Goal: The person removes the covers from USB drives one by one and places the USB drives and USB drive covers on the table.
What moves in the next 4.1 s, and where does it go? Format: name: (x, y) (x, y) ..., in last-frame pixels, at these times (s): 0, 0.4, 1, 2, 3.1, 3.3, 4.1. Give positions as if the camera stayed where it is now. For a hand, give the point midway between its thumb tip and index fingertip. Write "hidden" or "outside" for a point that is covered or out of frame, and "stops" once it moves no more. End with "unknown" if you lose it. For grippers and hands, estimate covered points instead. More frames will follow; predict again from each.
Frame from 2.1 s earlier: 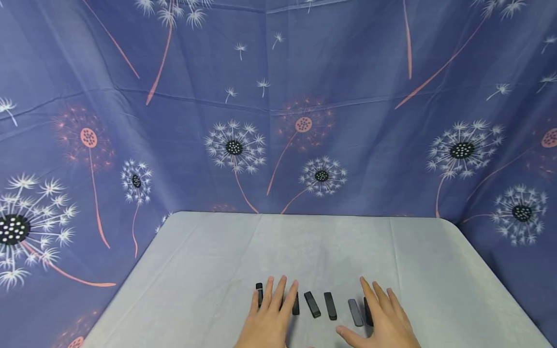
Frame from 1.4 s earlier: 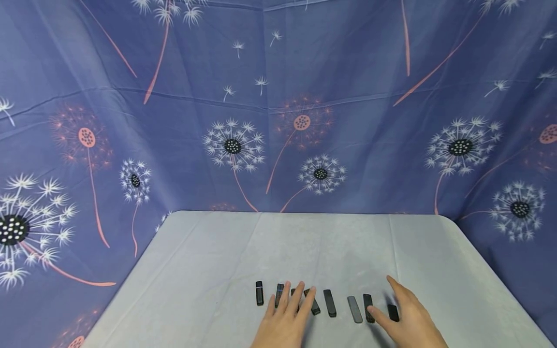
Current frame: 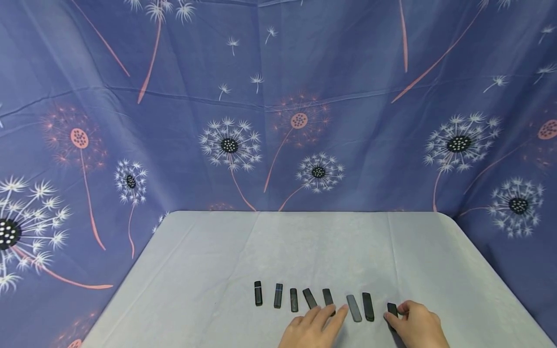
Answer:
black USB drive: (393, 313) (395, 314) (394, 310) (370, 288) (317, 284) (315, 286) (315, 296)
small black USB cap: (392, 305) (389, 309) (388, 303) (362, 281) (308, 277) (304, 280) hidden
left hand: (359, 335) (354, 332) (334, 320) (318, 307) (313, 279) (316, 281) (315, 302)
right hand: (403, 325) (404, 329) (400, 322) (376, 295) (319, 288) (315, 290) (310, 304)

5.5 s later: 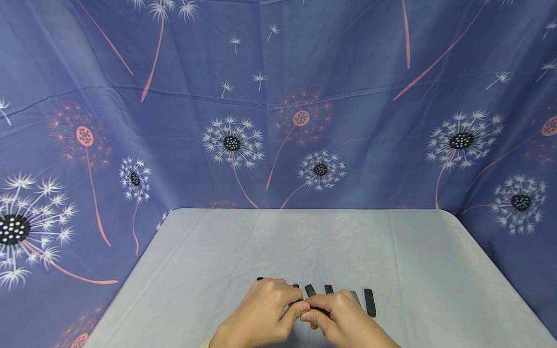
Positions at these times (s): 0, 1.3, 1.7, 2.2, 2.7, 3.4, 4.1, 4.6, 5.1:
black USB drive: hidden (327, 312) (324, 309) (321, 309) (316, 303) (314, 303) (313, 297) stops
left hand: (304, 315) (320, 319) (317, 317) (314, 318) (308, 314) (311, 316) (309, 310) (309, 307) (306, 302)
right hand: (308, 323) (314, 321) (315, 318) (317, 319) (310, 308) (311, 314) (314, 309) (317, 305) (320, 301)

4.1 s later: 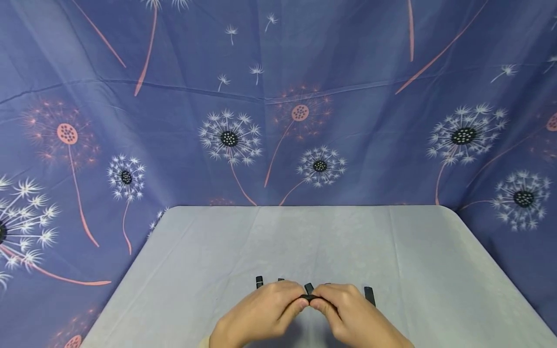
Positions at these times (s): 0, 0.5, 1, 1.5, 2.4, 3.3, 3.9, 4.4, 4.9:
black USB drive: (314, 298) (313, 298) (314, 295) (313, 295) (387, 266) (371, 264) (377, 256) (386, 243) (386, 223)
small black USB cap: (305, 297) hidden hidden hidden (239, 272) (274, 276) (291, 279) (298, 270) (320, 244)
left hand: (310, 312) (310, 308) (306, 303) (308, 301) (239, 277) (286, 278) (297, 284) (308, 272) (328, 245)
right hand: (315, 311) (318, 307) (321, 302) (318, 300) (392, 270) (374, 267) (382, 254) (392, 239) (392, 219)

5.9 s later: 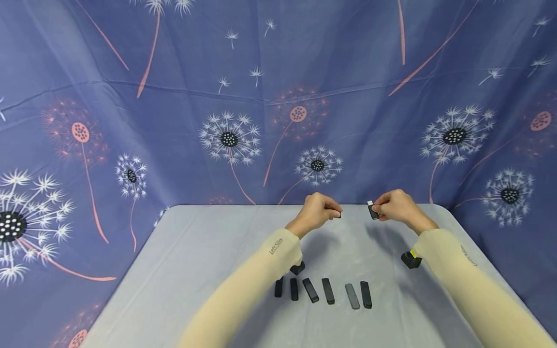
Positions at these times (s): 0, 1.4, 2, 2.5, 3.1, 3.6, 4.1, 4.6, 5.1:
black USB drive: (373, 211) (367, 244) stops
small black USB cap: (339, 216) (352, 239) (353, 240) (358, 238) stops
left hand: (349, 215) (362, 237) (364, 238) (367, 238) stops
right hand: (380, 210) (375, 244) stops

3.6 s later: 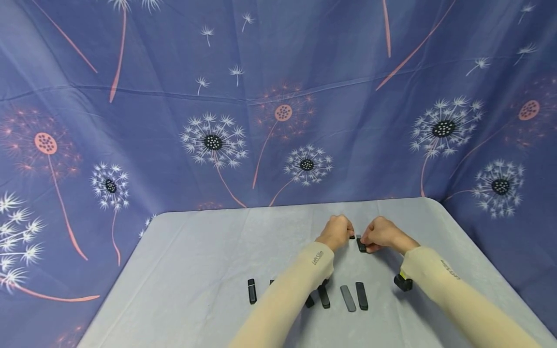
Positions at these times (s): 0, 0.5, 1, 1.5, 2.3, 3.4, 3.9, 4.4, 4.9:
left hand: (361, 236) (362, 236) (360, 235) (362, 236) (361, 241) (361, 245) (361, 246) (364, 243) (362, 249)
right hand: (370, 244) (371, 245) (371, 245) (371, 245) (371, 248) (372, 253) (371, 254) (371, 254) (374, 259)

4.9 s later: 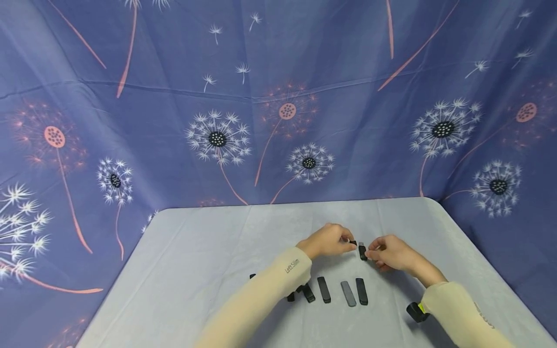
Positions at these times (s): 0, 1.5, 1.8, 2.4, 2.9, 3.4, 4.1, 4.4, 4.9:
left hand: (362, 247) (303, 272) (294, 286) (287, 302) (293, 308) (293, 307) (287, 300) (286, 301) (306, 309)
right hand: (374, 256) (342, 277) (348, 285) (377, 278) (378, 283) (372, 288) (366, 291) stops

